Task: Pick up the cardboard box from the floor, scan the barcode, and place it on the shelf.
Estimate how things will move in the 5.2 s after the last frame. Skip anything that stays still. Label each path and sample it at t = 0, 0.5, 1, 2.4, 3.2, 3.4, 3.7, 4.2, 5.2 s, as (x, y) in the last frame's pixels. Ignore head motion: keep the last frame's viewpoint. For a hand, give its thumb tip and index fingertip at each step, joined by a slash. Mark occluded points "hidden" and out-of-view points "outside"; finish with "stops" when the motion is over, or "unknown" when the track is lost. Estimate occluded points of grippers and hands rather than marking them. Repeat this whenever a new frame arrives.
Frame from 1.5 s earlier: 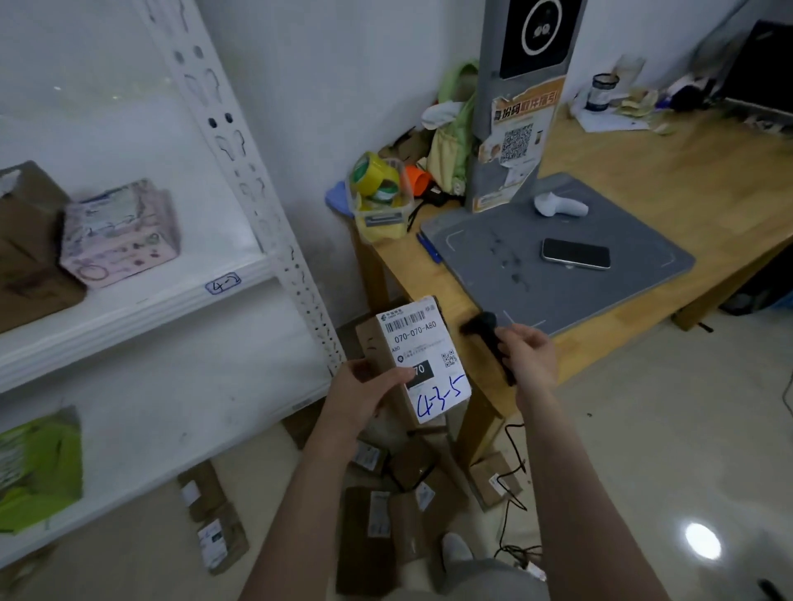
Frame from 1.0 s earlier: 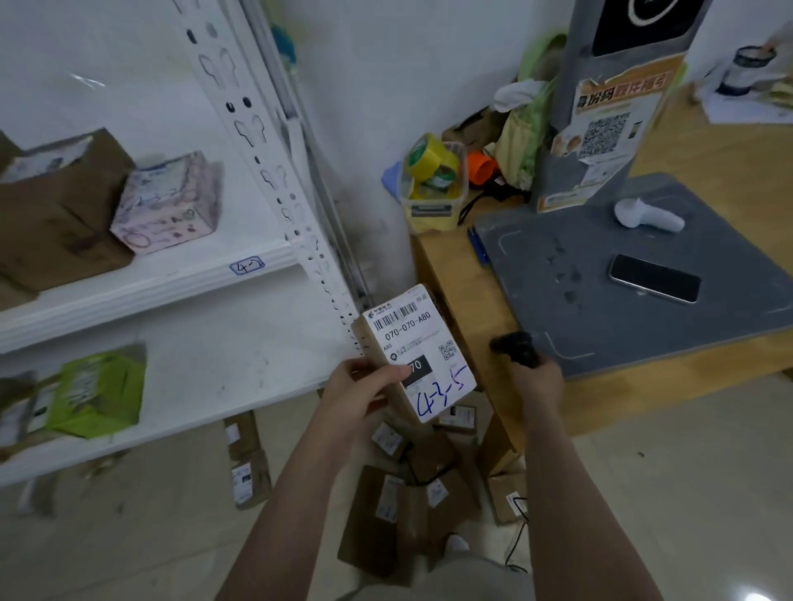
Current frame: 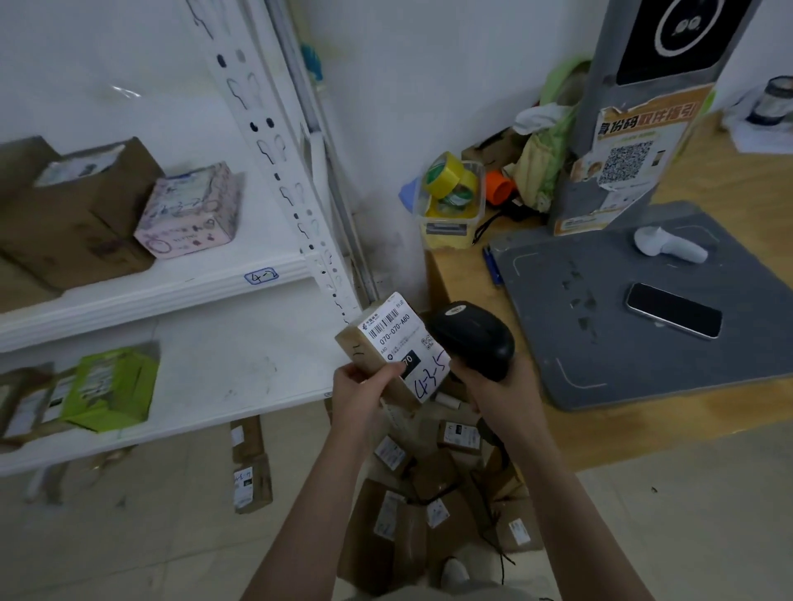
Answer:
small cardboard box marked 4-3-5: (394, 351) (375, 345) (376, 346) (367, 369) (275, 387) (200, 430) (89, 493) (22, 548) (165, 396)
black corded barcode scanner: (473, 341) (426, 362) (428, 366) (522, 373) (538, 396) stops
left hand: (403, 363)/(370, 361) (395, 366)/(361, 362) (394, 366)/(361, 361) (381, 384)/(367, 371) (268, 412)/(256, 404) (171, 463)/(156, 464) outside/(12, 543) outside (67, 417)/(55, 429)
right hand: (454, 364)/(461, 377) (408, 383)/(427, 404) (406, 389)/(418, 400) (519, 398)/(531, 382) (351, 398)/(393, 349) (252, 435)/(279, 388) (92, 503)/(125, 477) outside (135, 402)/(145, 415)

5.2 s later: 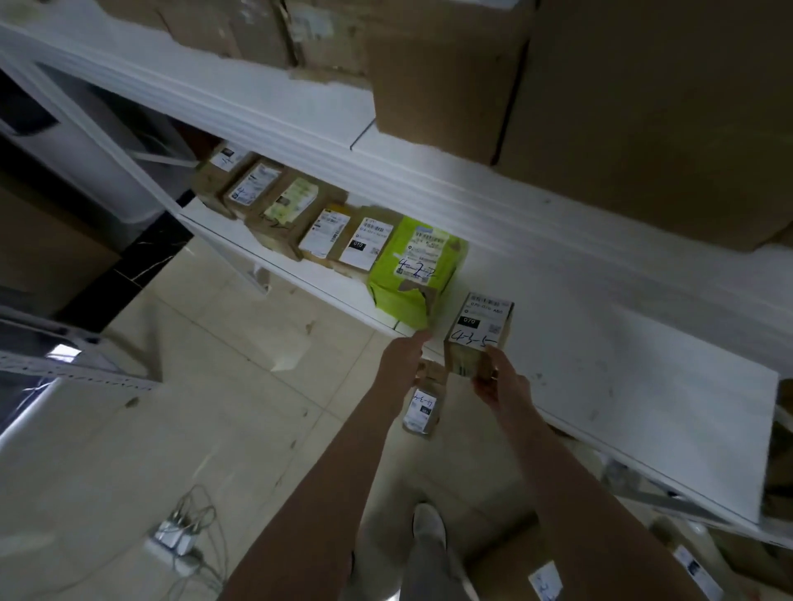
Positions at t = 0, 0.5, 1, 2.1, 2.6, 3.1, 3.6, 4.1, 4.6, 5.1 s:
small cardboard box marked 4-3-5: (478, 335) (458, 313) stops
left hand: (432, 333)/(423, 348) (407, 347)/(403, 354) (442, 398)/(439, 411) outside (561, 594)/(549, 590) outside outside unknown
right hand: (482, 348)/(481, 370) (457, 329)/(455, 341) (497, 410)/(505, 409) outside outside outside outside unknown

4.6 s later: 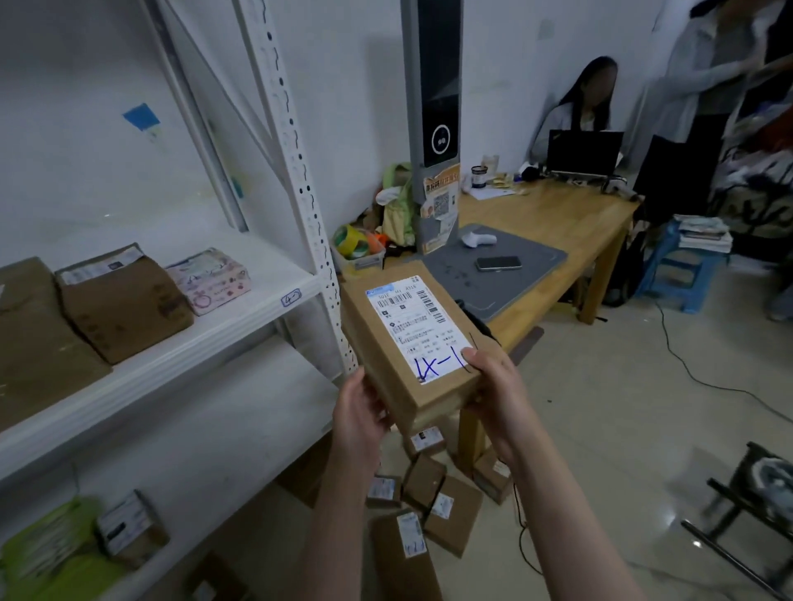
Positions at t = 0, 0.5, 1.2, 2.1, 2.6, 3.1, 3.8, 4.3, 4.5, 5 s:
taped cardboard box marked 4-1: (410, 343) (425, 329) (387, 309) (396, 298) (391, 291) (384, 302) (387, 303) (412, 312) (415, 314) (422, 308)
black corded barcode scanner: (477, 322) (477, 322) (477, 322) (458, 320) (428, 268) (418, 292) (421, 299) (440, 300) (453, 311) (451, 328)
left hand: (364, 364)/(389, 362) (413, 323)/(407, 336) (380, 306)/(370, 312) (400, 293)/(390, 305) (401, 285)/(385, 294) (406, 300)/(375, 315) (409, 303)/(378, 318) (427, 304)/(404, 320) (425, 308)/(404, 319) (430, 306)/(414, 312)
right hand: (453, 354)/(456, 341) (471, 332)/(463, 325) (452, 299)/(450, 305) (462, 326)/(466, 325) (433, 273)/(431, 269) (430, 293)/(439, 289) (433, 295)/(439, 296) (451, 298)/(451, 291) (465, 309)/(462, 306) (469, 320)/(465, 317)

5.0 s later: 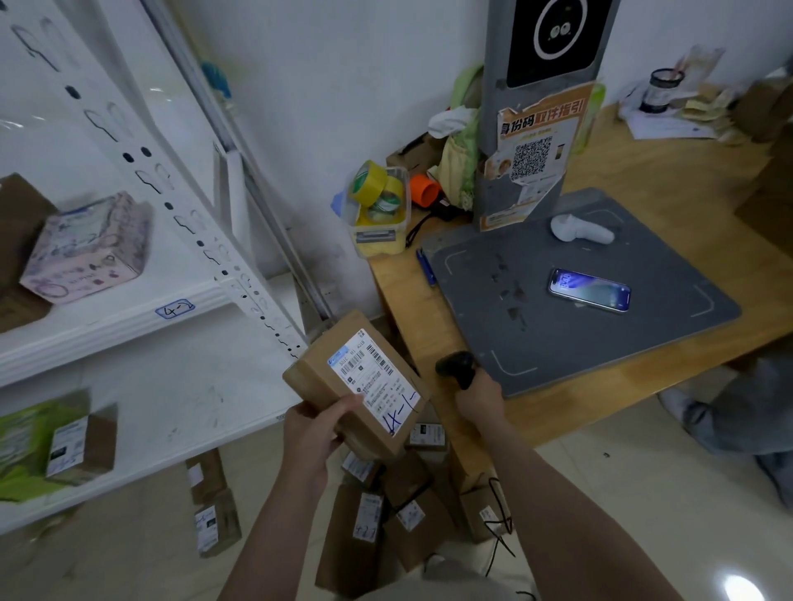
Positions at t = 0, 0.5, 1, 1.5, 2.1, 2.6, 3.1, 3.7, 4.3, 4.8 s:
taped cardboard box marked 4-1: (357, 385) (352, 396) (199, 426) outside outside (130, 224) (166, 238) (166, 229) stops
black corded barcode scanner: (458, 369) (460, 368) (448, 383) stops
left hand: (361, 398)/(342, 387) (355, 408)/(331, 397) (169, 457)/(154, 442) outside outside (54, 236)/(86, 255) (82, 235)/(127, 268) (123, 251)/(118, 293) (136, 324)/(114, 320) (216, 473)/(211, 476)
right hand: (466, 394)/(470, 380) (438, 364)/(456, 343) (247, 394)/(260, 373) outside outside (121, 226)/(156, 230) (172, 266)/(188, 238) (164, 291)/(201, 255) (218, 358)/(241, 335) (276, 518)/(301, 513)

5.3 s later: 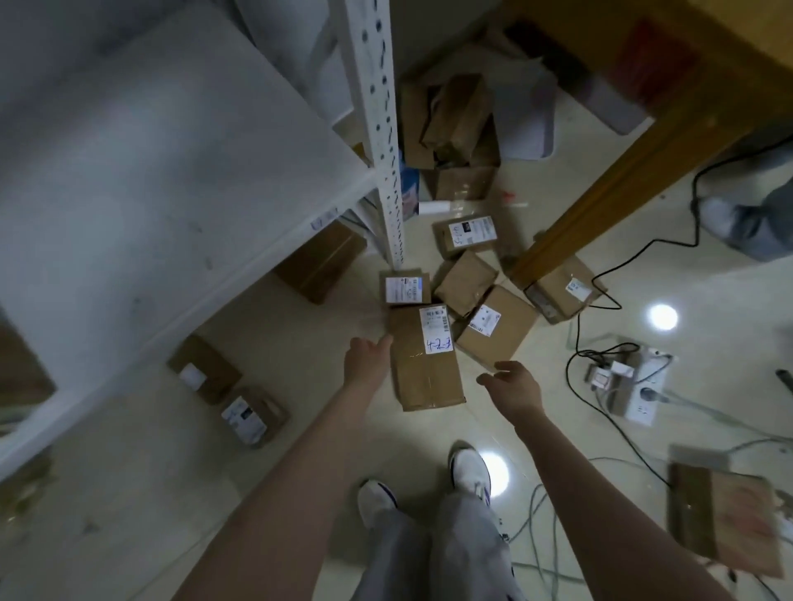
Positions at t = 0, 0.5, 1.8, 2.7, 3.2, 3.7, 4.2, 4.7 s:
long cardboard box marked 4-2-3: (426, 357) (426, 356) hidden hidden hidden outside outside outside
left hand: (385, 333)/(375, 350) (403, 345)/(386, 356) unknown
right hand: (478, 375)/(494, 366) (444, 350)/(457, 355) unknown

